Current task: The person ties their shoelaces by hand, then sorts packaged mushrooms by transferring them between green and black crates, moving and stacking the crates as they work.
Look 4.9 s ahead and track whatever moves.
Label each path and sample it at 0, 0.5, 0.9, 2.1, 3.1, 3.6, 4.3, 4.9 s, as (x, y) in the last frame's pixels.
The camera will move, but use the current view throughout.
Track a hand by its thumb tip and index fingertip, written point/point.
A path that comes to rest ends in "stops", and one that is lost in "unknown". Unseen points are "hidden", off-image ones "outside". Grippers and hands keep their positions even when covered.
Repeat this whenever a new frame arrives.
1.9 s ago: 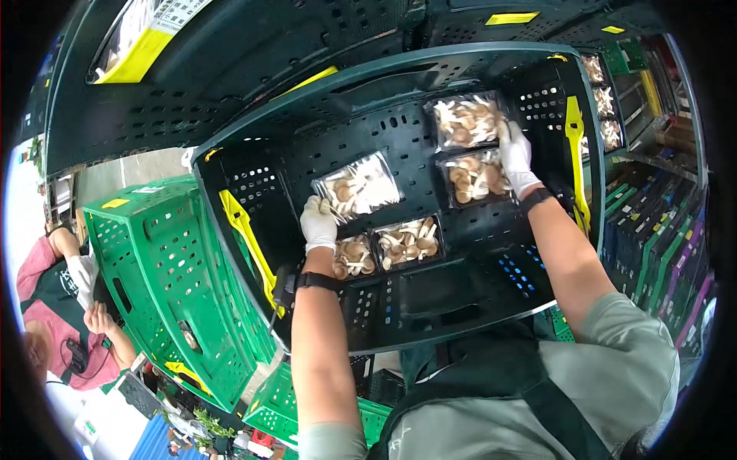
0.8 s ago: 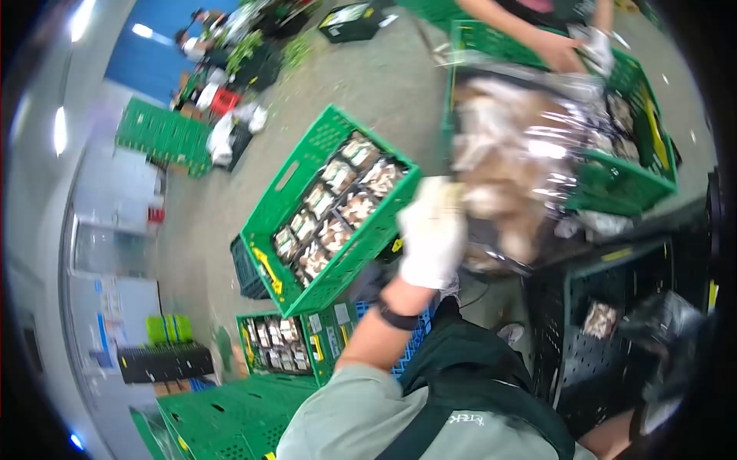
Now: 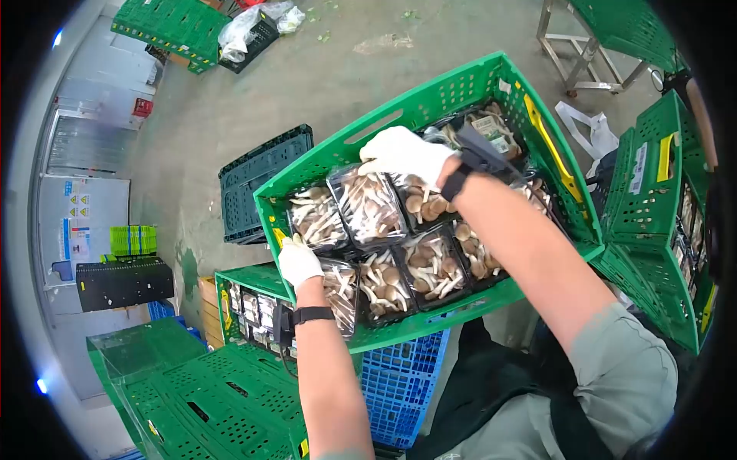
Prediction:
wrapped black mushroom tray: (424, 198) (422, 182) (422, 182) hidden hidden hidden hidden hidden
wrapped black mushroom tray: (336, 293) (343, 308) (337, 287) hidden hidden hidden hidden hidden
wrapped black mushroom tray: hidden hidden hidden (601, 402) (607, 422) (603, 410) (620, 397) (662, 376)
left hand: (297, 232)/(296, 244) (320, 290)/(306, 274) (321, 275)/(304, 252) unknown
right hand: (367, 169)/(366, 153) (479, 199)/(480, 185) (534, 241)/(535, 226) (601, 419)/(596, 422) unknown

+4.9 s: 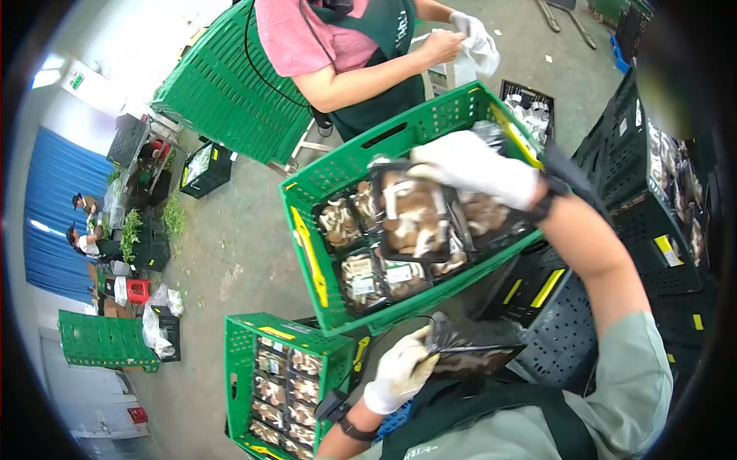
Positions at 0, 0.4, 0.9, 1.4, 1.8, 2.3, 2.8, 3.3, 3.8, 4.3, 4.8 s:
wrapped black mushroom tray: (472, 354) (348, 328) (349, 272) (309, 296) (260, 287) (437, 223) (450, 225) (441, 228) (455, 236) (458, 237) (464, 235)
wrapped black mushroom tray: (412, 215) (327, 214) (347, 205) (336, 222) (356, 282) (385, 271) stops
wrapped black mushroom tray: (489, 213) (377, 213) (368, 203) (367, 233) (407, 286) (419, 259) (419, 259) (419, 259) (419, 259) (426, 250) (488, 215)
left hand: (441, 353)/(431, 355) (306, 310)/(294, 311) (323, 237)/(314, 241) (268, 263)/(262, 254) (217, 256)/(217, 254) (407, 178)/(405, 181) (443, 204)/(436, 204) (448, 201)/(448, 197) (456, 198)/(453, 195) (395, 248)/(401, 226) (435, 222)/(451, 202)
right hand: (420, 172)/(428, 166) (350, 183)/(353, 170) (395, 217)/(400, 217) (328, 205)/(334, 195) (356, 253)/(361, 249) (527, 211)/(522, 209) (688, 278)/(682, 275) (697, 212)/(699, 216) (698, 196)/(702, 211) (700, 196)/(703, 210) (694, 131)/(692, 133)

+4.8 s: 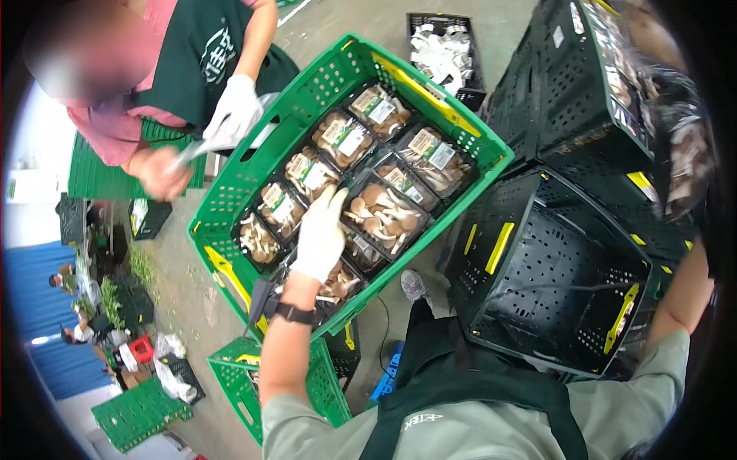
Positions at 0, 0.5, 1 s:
wrapped black mushroom tray: (383, 215) (392, 178) (405, 191)
wrapped black mushroom tray: (682, 155) (471, 214) (420, 135)
left hand: (337, 222)/(347, 195) (377, 227)/(388, 223) (377, 166)/(376, 149)

